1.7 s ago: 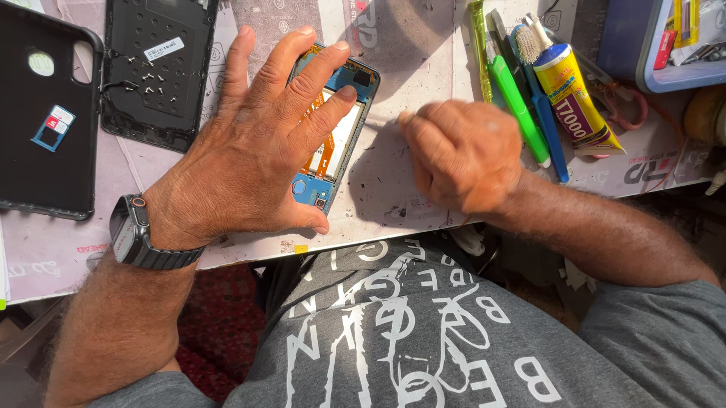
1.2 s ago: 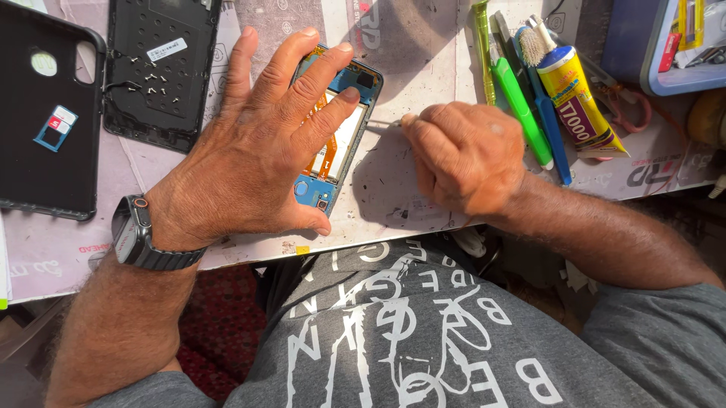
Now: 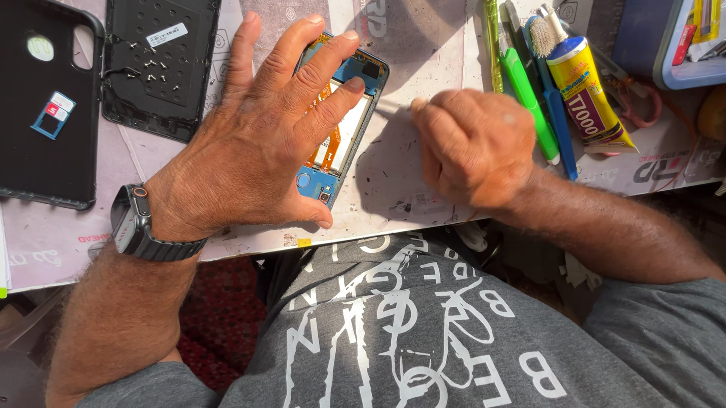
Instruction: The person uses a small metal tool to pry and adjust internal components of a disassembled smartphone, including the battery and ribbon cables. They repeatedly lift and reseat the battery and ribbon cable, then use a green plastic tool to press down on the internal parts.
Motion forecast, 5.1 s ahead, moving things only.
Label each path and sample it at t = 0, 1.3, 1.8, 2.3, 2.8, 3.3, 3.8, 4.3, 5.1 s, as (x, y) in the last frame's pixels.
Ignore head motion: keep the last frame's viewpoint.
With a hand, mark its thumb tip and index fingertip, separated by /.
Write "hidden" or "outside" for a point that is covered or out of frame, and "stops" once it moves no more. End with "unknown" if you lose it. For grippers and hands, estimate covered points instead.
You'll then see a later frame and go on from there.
opened blue smartphone: (330, 120) (331, 120) (332, 120) (331, 119) (329, 117) (333, 116) (336, 119) (326, 110) (317, 100)
metal tweezers: (437, 114) (428, 138) (442, 116) (425, 143) (479, 117) (489, 99) stops
blue toothbrush: (555, 103) (555, 103) (555, 103) (555, 103) (555, 103) (555, 103) (555, 103) (555, 103) (662, 34)
left hand: (324, 226)/(357, 95) (325, 223)/(358, 93) (325, 221)/(357, 93) (328, 229)/(359, 89) (324, 229)/(356, 82) (324, 225)/(360, 82) (329, 223)/(362, 81) (318, 213)/(353, 69) (323, 203)/(333, 67)
right hand: (419, 116)/(420, 120) (412, 127)/(415, 129) (424, 124)/(421, 117) (402, 137)/(404, 131) (463, 136)/(455, 115) (394, 124)/(381, 100) (402, 220)/(404, 192) (527, 116)/(557, 89) (616, 104)/(637, 83)

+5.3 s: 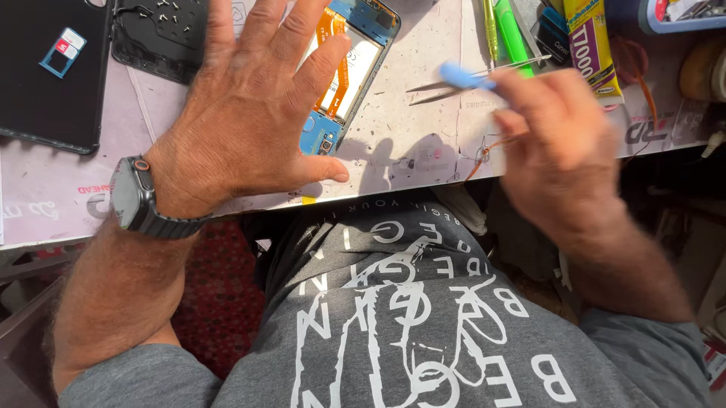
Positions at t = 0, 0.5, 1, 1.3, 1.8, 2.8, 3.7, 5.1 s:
opened blue smartphone: (343, 73) (342, 73) (343, 65) (335, 59) (330, 65) (333, 76) (328, 91) (329, 93)
blue toothbrush: (522, 91) (462, 82) (422, 132) (470, 55) (534, 41) stops
left hand: (341, 180)/(347, 41) (344, 157)/(313, 53) (345, 155)/(312, 50) (337, 153)/(312, 49) (354, 109)/outside (342, 80)/(300, 34) (332, 82)/(316, 27) (332, 91)/(315, 34)
right hand: (494, 117)/(496, 80) (423, 87)/(412, 60) (423, 104)/(410, 85) (452, 69)/(442, 50) (396, 99)/(392, 67) (386, 64)/(378, 75) (367, 103)/(374, 76) (388, 59)/(377, 54)

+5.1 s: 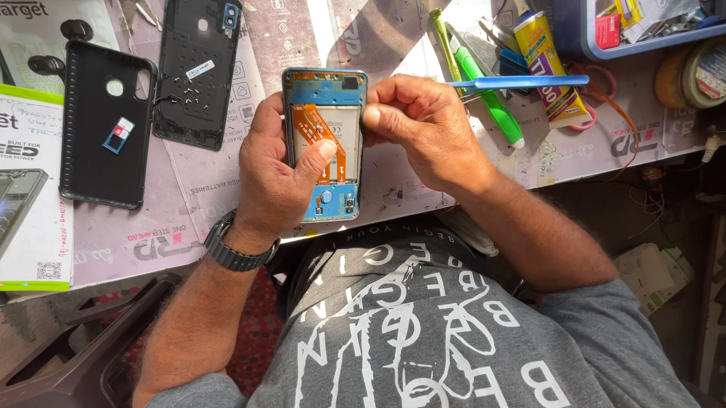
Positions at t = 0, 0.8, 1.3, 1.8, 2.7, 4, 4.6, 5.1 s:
opened blue smartphone: (323, 145) (329, 134) (329, 124) (327, 122) (329, 126) (335, 133) (341, 140) (349, 154)
left hand: (326, 143)/(310, 99) (334, 136)/(311, 99) (330, 124)/(306, 85) (325, 115)/(309, 75) (330, 122)/(314, 73) (337, 132)/(319, 81) (340, 137)/(326, 83) (346, 154)/(341, 98)
right hand: (372, 114)/(364, 110) (368, 108)/(362, 119) (365, 119)/(365, 116) (371, 133)/(362, 115) (389, 138)/(383, 117) (380, 125)/(375, 117) (385, 105)/(386, 120) (407, 152)/(393, 133)

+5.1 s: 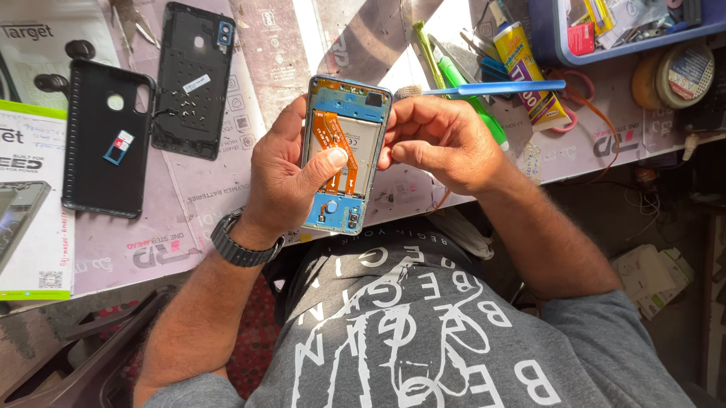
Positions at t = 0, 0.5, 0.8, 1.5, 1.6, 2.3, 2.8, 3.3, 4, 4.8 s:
opened blue smartphone: (343, 154) (313, 148) (301, 133) (314, 142) (318, 144) (320, 139) (313, 131) stops
metal tweezers: (451, 108) (451, 108) (451, 108) (448, 117) (438, 138) (404, 161) (402, 137) stops
blue toothbrush: (483, 88) (473, 86) (479, 87) (474, 74) stops
left hand: (339, 154)/(334, 102) (308, 145)/(314, 101) (318, 146)/(295, 77) (335, 168)/(329, 113) (336, 176)/(330, 120) (344, 163)/(329, 116) (345, 157)/(327, 99) (344, 156)/(329, 100) (341, 159)/(327, 105) (347, 160)/(326, 105)
right hand: (397, 151)/(384, 134) (456, 108)/(453, 86) (475, 97)/(468, 91) (445, 114)/(438, 105) (436, 143)/(427, 130) (397, 166)/(391, 150) (384, 137)/(383, 125) (384, 141)/(383, 132) stops

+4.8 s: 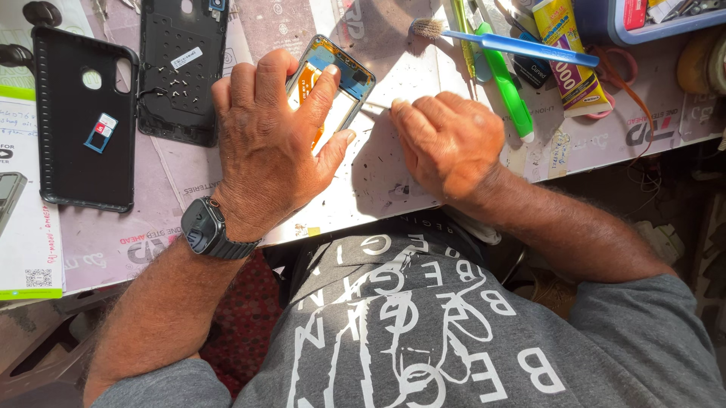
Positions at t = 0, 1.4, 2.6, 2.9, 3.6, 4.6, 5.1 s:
metal tweezers: (419, 116) (420, 111) (423, 140) (413, 148) (430, 93) (429, 102) (428, 103)
right hand: (396, 113)/(398, 106) (398, 115)/(402, 106) (410, 143)/(373, 103) (407, 141)/(362, 103) (402, 93)/(409, 89) (405, 101)/(411, 98) (403, 104)/(407, 99)

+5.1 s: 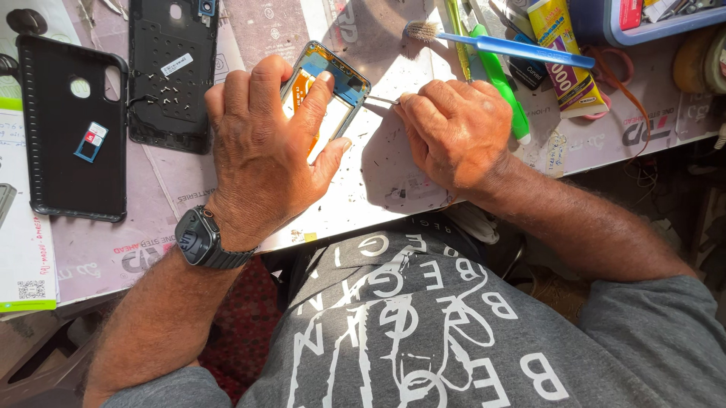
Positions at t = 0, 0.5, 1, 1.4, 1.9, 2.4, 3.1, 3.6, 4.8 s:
opened blue smartphone: (309, 116) (307, 114) (306, 116) (309, 117) (314, 131) (319, 148) (318, 130) (304, 124) (320, 106)
metal tweezers: (423, 109) (421, 107) (403, 107) (395, 113) (438, 121) (438, 142) (417, 145) (394, 213) (398, 134)
left hand: (345, 146)/(320, 83) (344, 144)/(321, 80) (345, 150)/(322, 82) (347, 148)/(325, 83) (346, 159)/(328, 88) (330, 192)/(342, 125) (319, 153)/(297, 125) (318, 147)/(321, 107) (320, 139)/(311, 102)
right hand: (398, 110)/(402, 106) (400, 108)/(405, 103) (389, 105)/(371, 85) (386, 95)/(383, 75) (420, 138)/(424, 112) (427, 148)/(416, 134) (399, 155)/(397, 130) (376, 213)/(378, 202) (383, 143)/(374, 125)

